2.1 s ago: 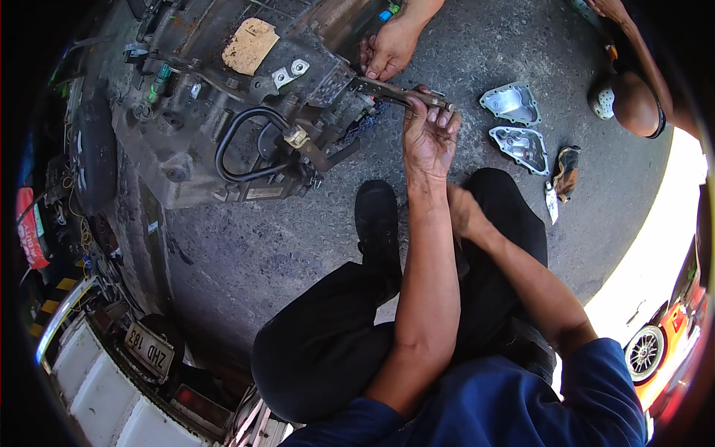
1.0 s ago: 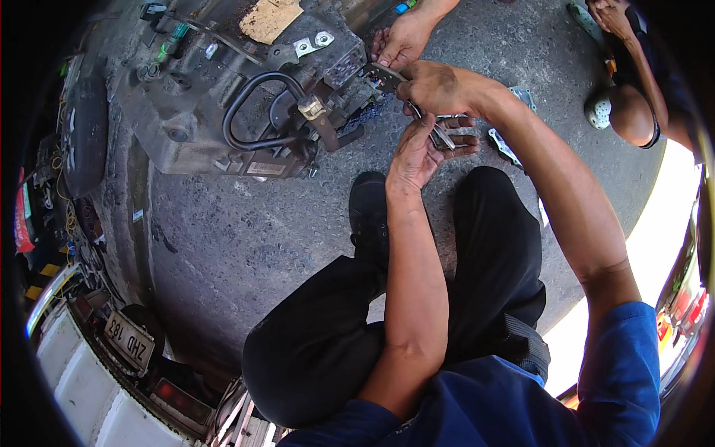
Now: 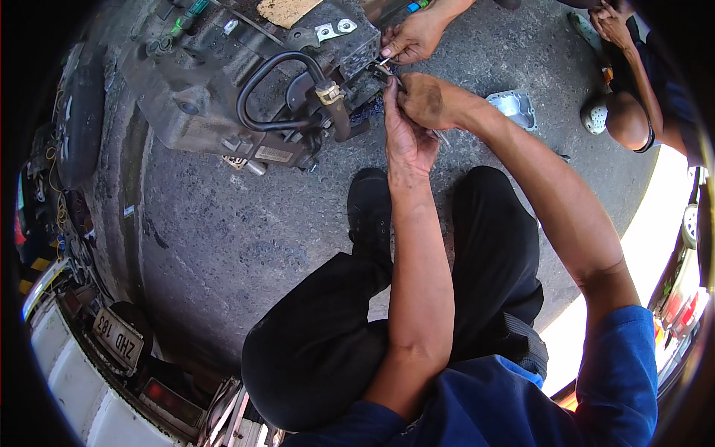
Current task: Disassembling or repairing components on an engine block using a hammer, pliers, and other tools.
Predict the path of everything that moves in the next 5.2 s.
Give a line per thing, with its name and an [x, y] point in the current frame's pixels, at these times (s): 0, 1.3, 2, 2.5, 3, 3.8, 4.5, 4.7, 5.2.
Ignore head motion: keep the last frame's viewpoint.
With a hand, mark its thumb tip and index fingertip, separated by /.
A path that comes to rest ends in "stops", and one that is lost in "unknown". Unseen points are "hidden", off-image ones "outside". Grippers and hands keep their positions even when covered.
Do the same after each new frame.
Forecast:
metal locking pliers: [402, 95] [414, 96] [415, 98] [414, 99] [409, 97] [411, 92] [400, 88] [401, 84] [419, 97]
left hand: [385, 82]/[418, 79] [405, 76]/[420, 79] [411, 79]/[415, 78] [407, 78]/[424, 85] [410, 81]/[420, 92] [408, 76]/[420, 80] [395, 79]/[415, 84] [399, 74]/[418, 75] [422, 77]/[433, 78]
right hand: [400, 102]/[406, 99] [434, 128]/[452, 129] [437, 101]/[444, 104] [421, 114]/[425, 126] [418, 117]/[423, 129] [416, 109]/[432, 123] [413, 104]/[412, 86] [416, 98]/[415, 84] [473, 84]/[458, 95]

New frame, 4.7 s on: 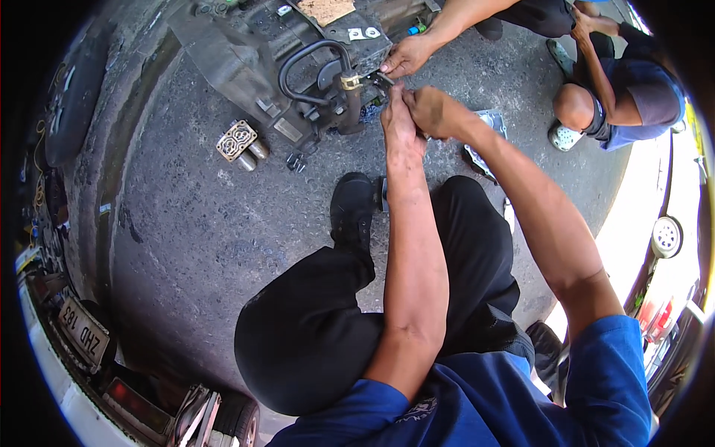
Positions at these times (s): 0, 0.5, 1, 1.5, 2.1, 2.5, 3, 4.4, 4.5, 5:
metal locking pliers: [397, 93] [411, 105] [405, 94] [410, 98] [411, 82] [416, 88] [416, 82] [419, 86] [422, 87] [409, 88]
dark-handled hammer: [382, 196] [382, 196] [392, 206] [398, 201] [392, 198] [396, 197] [393, 196] [403, 178] stops
left hand: [397, 83]/[412, 86] [415, 88]/[424, 90] [413, 78]/[411, 96] [425, 79]/[423, 93] [426, 69]/[426, 85] [422, 73]/[427, 85] [430, 67]/[432, 79] [431, 89]/[443, 91] [433, 90]/[442, 89] [434, 105]/[434, 111]
right hand: [409, 105]/[407, 95] [458, 95]/[444, 105] [403, 201]/[392, 191] [399, 217]/[393, 200] [391, 226]/[386, 206] [390, 227]/[384, 207] [389, 232]/[384, 209] [450, 144]/[439, 147] [465, 101]/[449, 104] [420, 85]/[414, 81]

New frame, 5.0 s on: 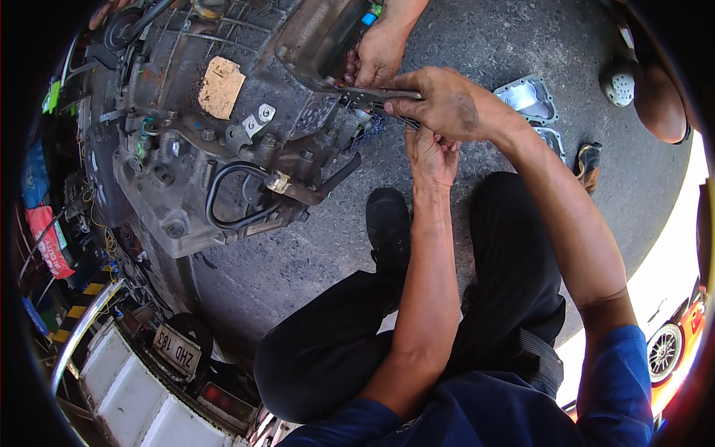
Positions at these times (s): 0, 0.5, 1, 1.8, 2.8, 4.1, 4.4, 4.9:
left hand: [435, 109]/[436, 120] [385, 107]/[419, 81] [402, 77]/[413, 77] [403, 72]/[417, 76] [393, 81]/[420, 81] [406, 78]/[415, 81] stops
right hand: [395, 103]/[395, 89] [406, 101]/[400, 85] [422, 106]/[413, 95] [429, 108]/[414, 100] [420, 108]/[416, 95] [446, 78]/[448, 90] [431, 103]/[438, 98] [426, 102]/[433, 104]

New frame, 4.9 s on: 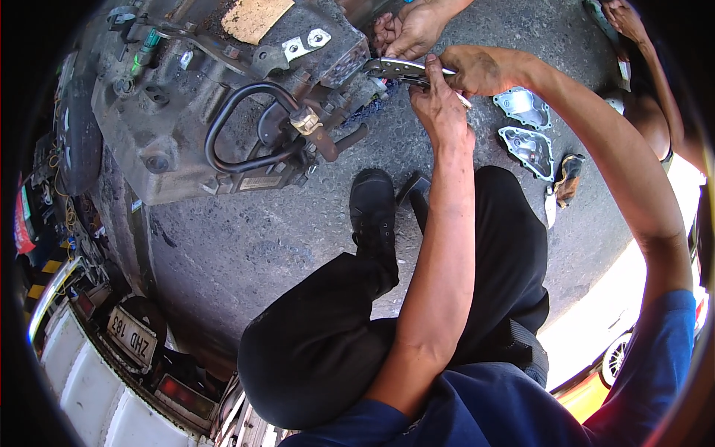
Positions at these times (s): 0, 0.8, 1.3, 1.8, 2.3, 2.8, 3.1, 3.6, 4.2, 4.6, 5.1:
left hand: [431, 57]/[435, 65] [423, 56]/[436, 60] [424, 57]/[440, 61] [426, 56]/[441, 62] [419, 56]/[438, 61] [420, 55]/[437, 62] [419, 53]/[437, 59] [414, 60]/[429, 63] unknown
right hand: [447, 84]/[451, 88] [435, 94]/[447, 99] [436, 99]/[450, 101] [431, 94]/[447, 95] [427, 83]/[434, 91] [428, 86]/[434, 92] [427, 84]/[432, 88] [428, 81]/[436, 86] [405, 76]/[417, 69] [397, 83]/[421, 77] [403, 82]/[413, 69]

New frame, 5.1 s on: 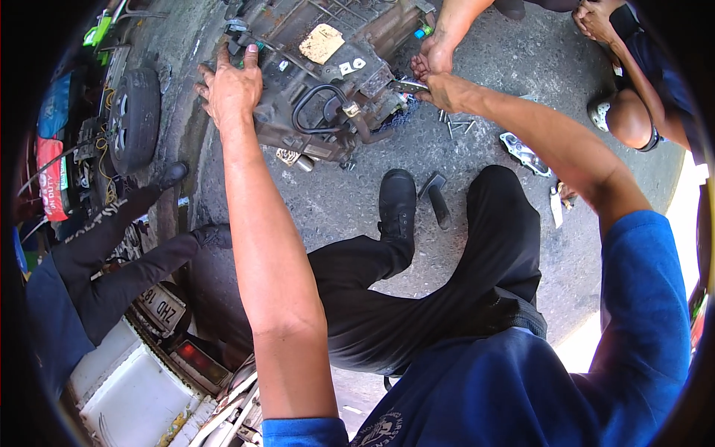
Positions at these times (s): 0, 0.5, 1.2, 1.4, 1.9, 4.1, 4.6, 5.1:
right hand: [419, 97]/[427, 88] [420, 101]/[428, 90] [422, 95]/[430, 91] [435, 104]/[427, 99] [426, 97]/[430, 98] [443, 98]/[446, 92] [438, 92]/[436, 85] [426, 91]/[434, 92]

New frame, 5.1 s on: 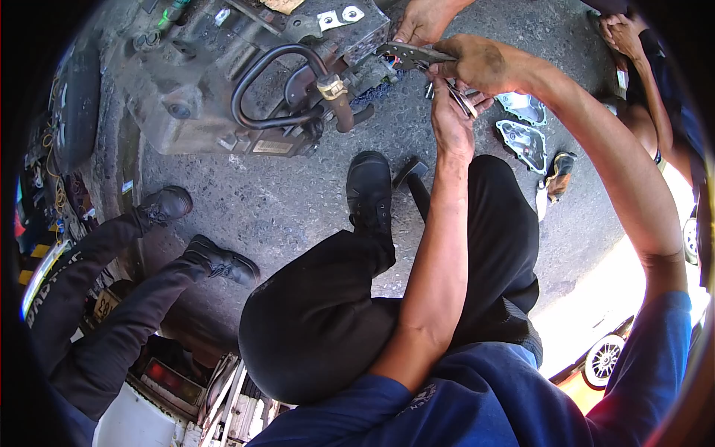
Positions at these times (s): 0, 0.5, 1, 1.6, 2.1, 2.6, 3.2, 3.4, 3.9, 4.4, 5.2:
metal locking pliers: [430, 67] [426, 72] [432, 73] [425, 72] [424, 70] [422, 70] [421, 76] [419, 76] [422, 78] stops
left hand: [435, 74]/[461, 64] [410, 73]/[455, 69] [410, 65]/[455, 61] [408, 59]/[462, 54] [404, 57]/[443, 52] [404, 61]/[436, 49] [404, 54]/[436, 52] [401, 53]/[432, 55] [403, 53]/[435, 60] [409, 56]/[432, 59] [413, 57]/[435, 66]
right hand: [433, 66]/[439, 67] [425, 72]/[430, 83] [418, 67]/[422, 82] [416, 57]/[426, 83] [411, 53]/[416, 74] [416, 65]/[424, 78] [420, 79]/[425, 92] [415, 83]/[421, 97] [418, 86]/[427, 100] [417, 85]/[426, 102] [424, 87]/[431, 100]

